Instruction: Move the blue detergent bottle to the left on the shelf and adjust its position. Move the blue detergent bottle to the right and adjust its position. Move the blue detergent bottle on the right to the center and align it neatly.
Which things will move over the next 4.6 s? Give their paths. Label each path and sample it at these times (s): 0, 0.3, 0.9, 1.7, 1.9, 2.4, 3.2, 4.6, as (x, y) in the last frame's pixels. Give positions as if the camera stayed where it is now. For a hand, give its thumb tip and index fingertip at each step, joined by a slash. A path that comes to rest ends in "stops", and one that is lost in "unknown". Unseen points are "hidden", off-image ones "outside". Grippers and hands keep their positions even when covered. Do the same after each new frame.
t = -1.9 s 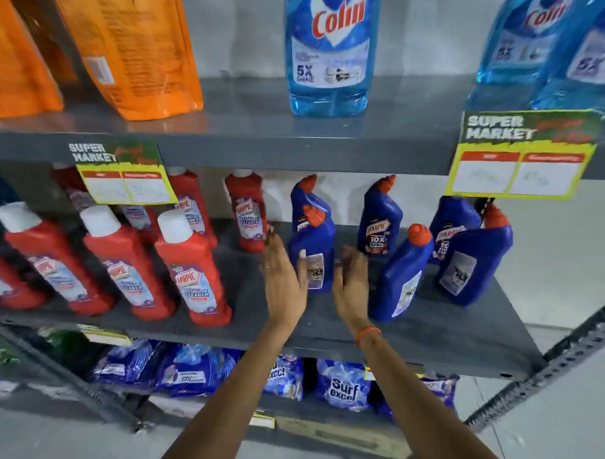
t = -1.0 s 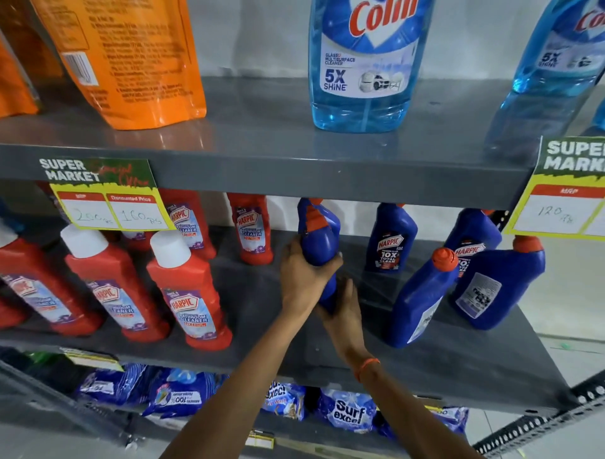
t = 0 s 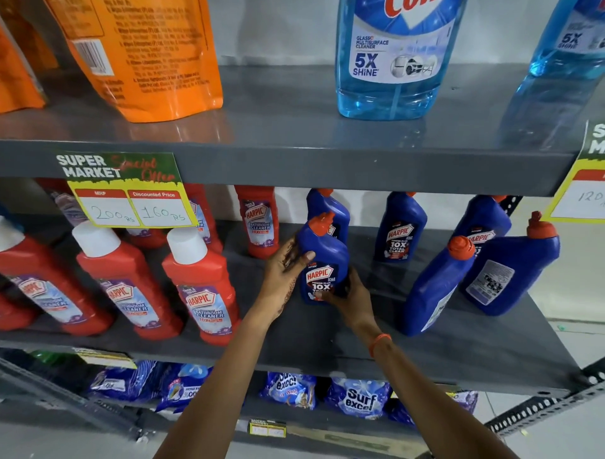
blue Harpic bottle with red cap: (436, 288) (436, 288) (439, 287) (430, 264) (412, 264) (429, 275) (432, 283) (432, 283)
blue Harpic bottle with red cap: (509, 268) (509, 268) (509, 268) (509, 268) (509, 268) (509, 268) (509, 268) (533, 261)
left hand: (312, 257)/(307, 238) (323, 262)/(292, 234) (447, 294)/(426, 263) (458, 260)/(424, 236) (442, 250)/(408, 245) (441, 273)/(434, 254) (517, 290)/(457, 221) (556, 241)/(517, 240)
right hand: (317, 296)/(335, 268) (320, 297)/(352, 260) (476, 289)/(491, 261) (424, 306)/(450, 293) (418, 314)/(443, 296) (419, 319)/(428, 285) (496, 304)/(519, 279) (512, 314)/(530, 281)

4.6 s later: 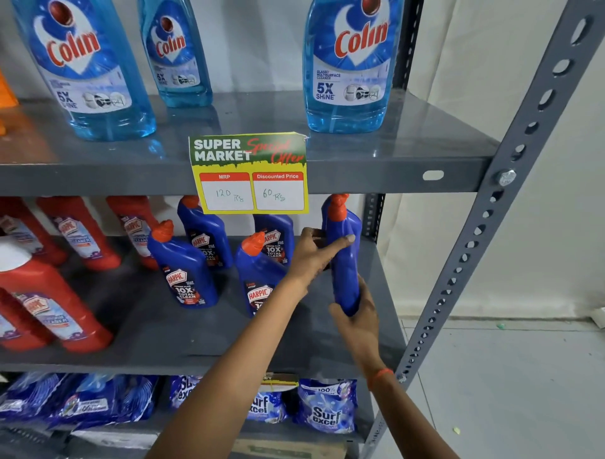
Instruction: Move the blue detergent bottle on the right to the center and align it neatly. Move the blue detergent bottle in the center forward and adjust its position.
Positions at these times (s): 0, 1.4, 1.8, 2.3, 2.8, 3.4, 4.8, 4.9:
blue Harpic bottle with red cap: (343, 256) (350, 272) (355, 302) (355, 313) (355, 310) (348, 313) stops
left hand: (351, 237)/(336, 239) (342, 300)/(335, 285) (343, 337)/(335, 317) (344, 345)/(335, 323) (346, 343)/(329, 319) (252, 314)/(233, 290) (198, 290)/(176, 257) (170, 280)/(149, 249)
right hand: (332, 304)/(348, 274) (363, 307)/(361, 293) (372, 343)/(368, 325) (370, 347)/(367, 329) (365, 344)/(374, 329) (282, 316)/(287, 307) (200, 290)/(217, 264) (160, 287)/(172, 261)

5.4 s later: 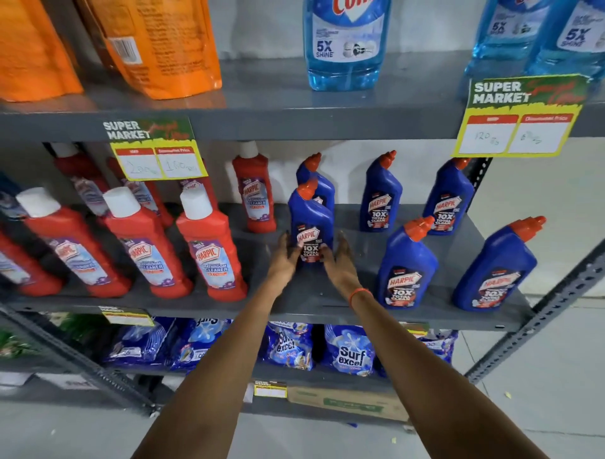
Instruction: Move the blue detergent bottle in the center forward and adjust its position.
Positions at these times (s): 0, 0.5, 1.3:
blue Harpic bottle with red cap: (311, 227) (311, 250) (313, 259)
left hand: (303, 243)/(292, 233) (301, 271)/(296, 262) (302, 280)/(298, 273)
right hand: (321, 246)/(333, 232) (325, 276)/(331, 262) (322, 295)/(333, 272)

